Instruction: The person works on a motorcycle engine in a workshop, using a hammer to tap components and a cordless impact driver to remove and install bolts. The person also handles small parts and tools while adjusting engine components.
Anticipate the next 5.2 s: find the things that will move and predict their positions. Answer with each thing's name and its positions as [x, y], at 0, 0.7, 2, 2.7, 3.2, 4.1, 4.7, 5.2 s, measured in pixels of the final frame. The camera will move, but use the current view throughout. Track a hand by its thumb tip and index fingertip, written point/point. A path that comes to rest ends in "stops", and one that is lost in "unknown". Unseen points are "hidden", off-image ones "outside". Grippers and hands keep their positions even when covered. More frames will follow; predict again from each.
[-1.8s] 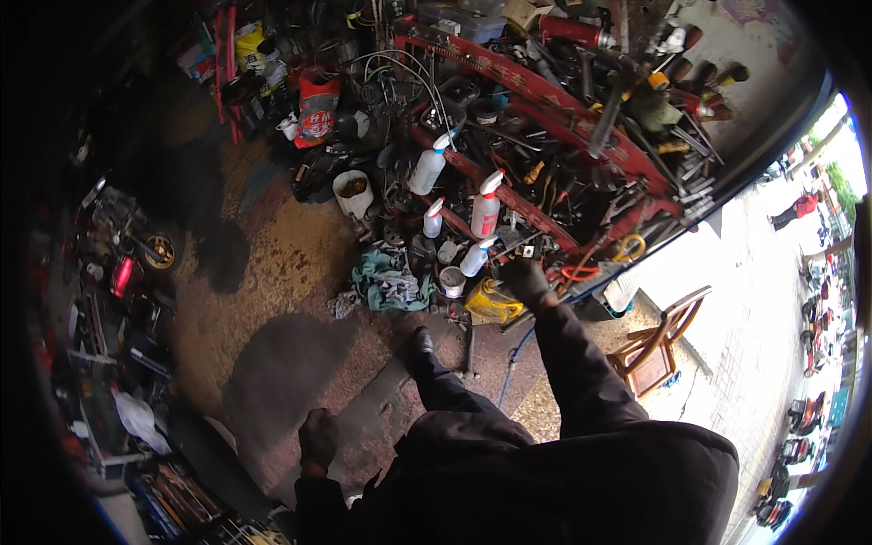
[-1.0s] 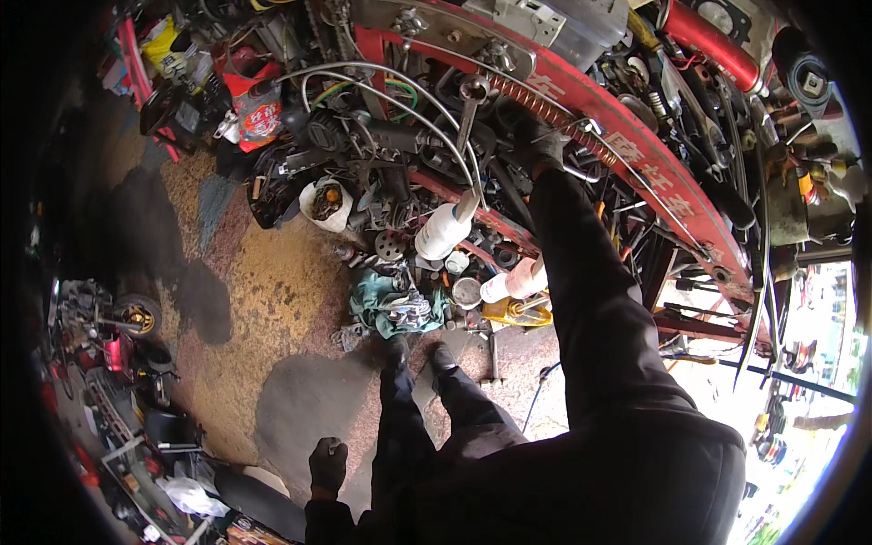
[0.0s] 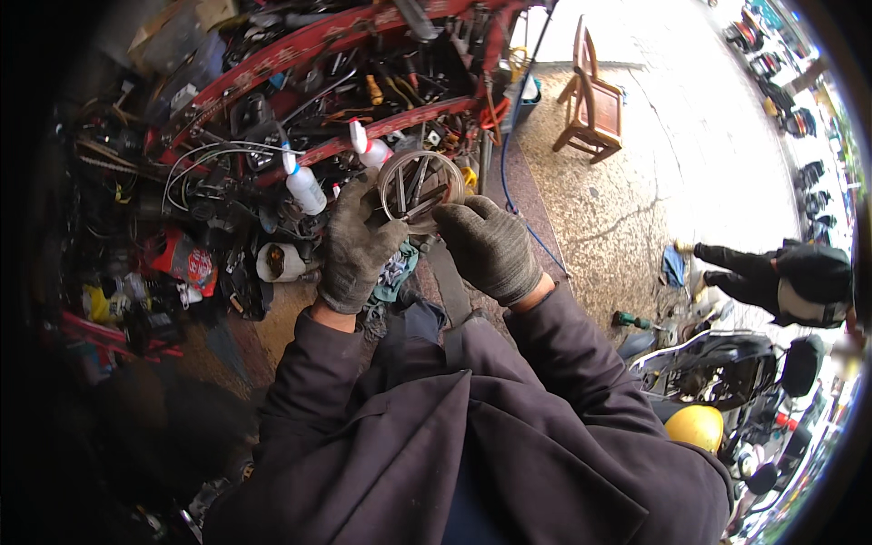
round clear container of metal bits: [420, 188] [540, 240] hidden hidden hidden hidden hidden hidden
short dark metal rod: [424, 207] [554, 273] [561, 270] [596, 268] [660, 247] [724, 248] [738, 299] [725, 371]
left hand: [402, 223]/[379, 173] [522, 277]/[492, 208] [266, 105]/[282, 98] [330, 118]/[333, 122] [661, 246]/[658, 245] [723, 252]/[720, 253] [737, 304]/[733, 303] [724, 373]/[722, 372]
right hand: [448, 235]/[438, 214] [579, 291]/[584, 269] [564, 284]/[565, 282] [593, 281]/[591, 280] [659, 264]/[654, 258] [680, 325]/[676, 325] [688, 346]/[685, 344] [687, 370]/[686, 368]

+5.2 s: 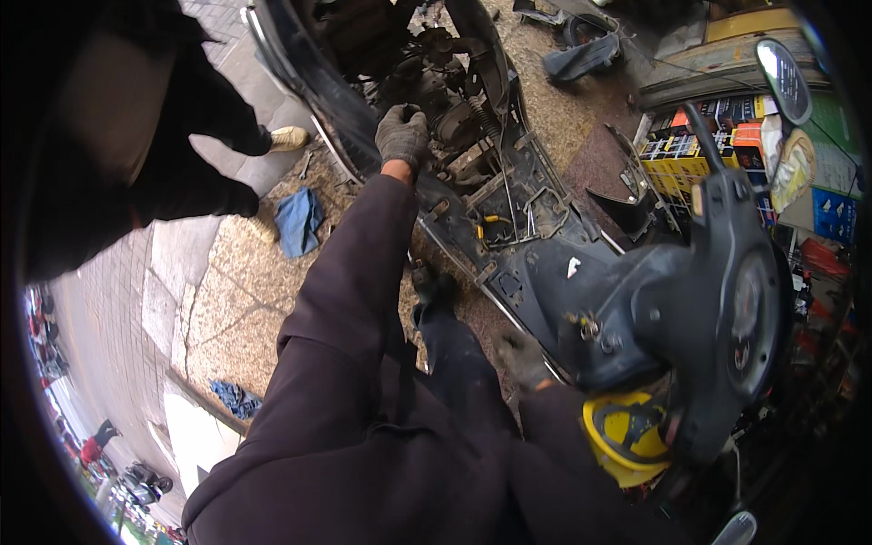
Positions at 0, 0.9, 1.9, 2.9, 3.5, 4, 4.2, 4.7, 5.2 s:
long T-handle socket wrench: [508, 198] [508, 198] [508, 198] [508, 198] [508, 198] [511, 206] [513, 202] [533, 89] [511, 69]
left hand: [418, 115]/[414, 112] [432, 83]/[422, 75] [431, 66]/[421, 73] [430, 78]/[420, 79] [433, 70]/[421, 69] [440, 67]/[431, 69] [440, 69]/[433, 70] [451, 78]/[440, 74] [450, 78]/[443, 77]
right hand: [497, 343]/[493, 341] [473, 364]/[471, 364] [475, 372]/[470, 370] [479, 346]/[476, 344] [511, 248]/[514, 244] [518, 241]/[523, 240] [526, 240]/[532, 239] [553, 85]/[559, 90] [528, 53]/[528, 57]

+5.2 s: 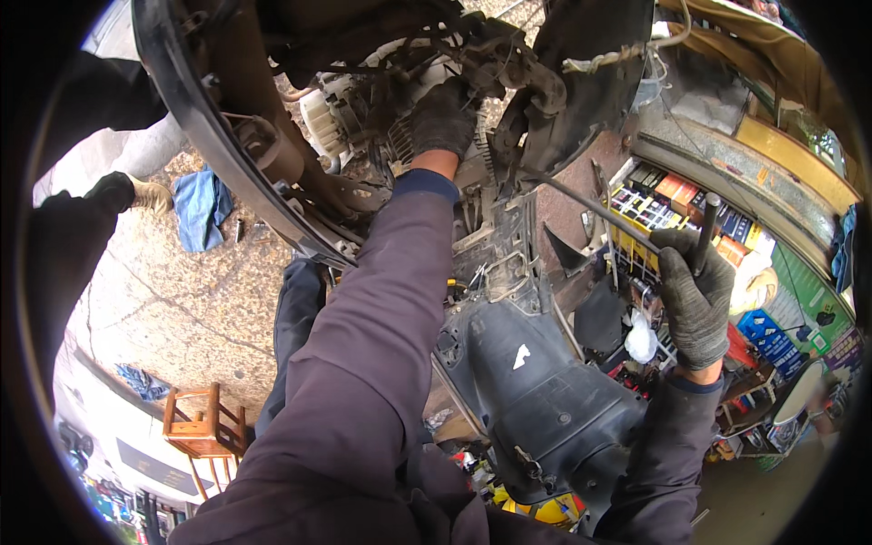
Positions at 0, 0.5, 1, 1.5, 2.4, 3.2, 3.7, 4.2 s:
long T-handle socket wrench: [613, 219] [597, 265] [565, 318] [556, 331] [545, 334] [570, 328] [591, 256] [593, 246]
left hand: [473, 96]/[460, 86] [459, 91]/[446, 76] [424, 84]/[414, 74] [441, 65]/[444, 68] [475, 73]/[480, 67] [457, 98]/[442, 75] [481, 60]/[490, 63] [493, 53]/[499, 42]
right hand: [666, 254]/[656, 241] [639, 291]/[631, 285] [583, 343]/[575, 337] [563, 356]/[556, 349] [540, 358]/[533, 352] [572, 355]/[568, 342] [628, 315]/[620, 297] [650, 316]/[636, 295]

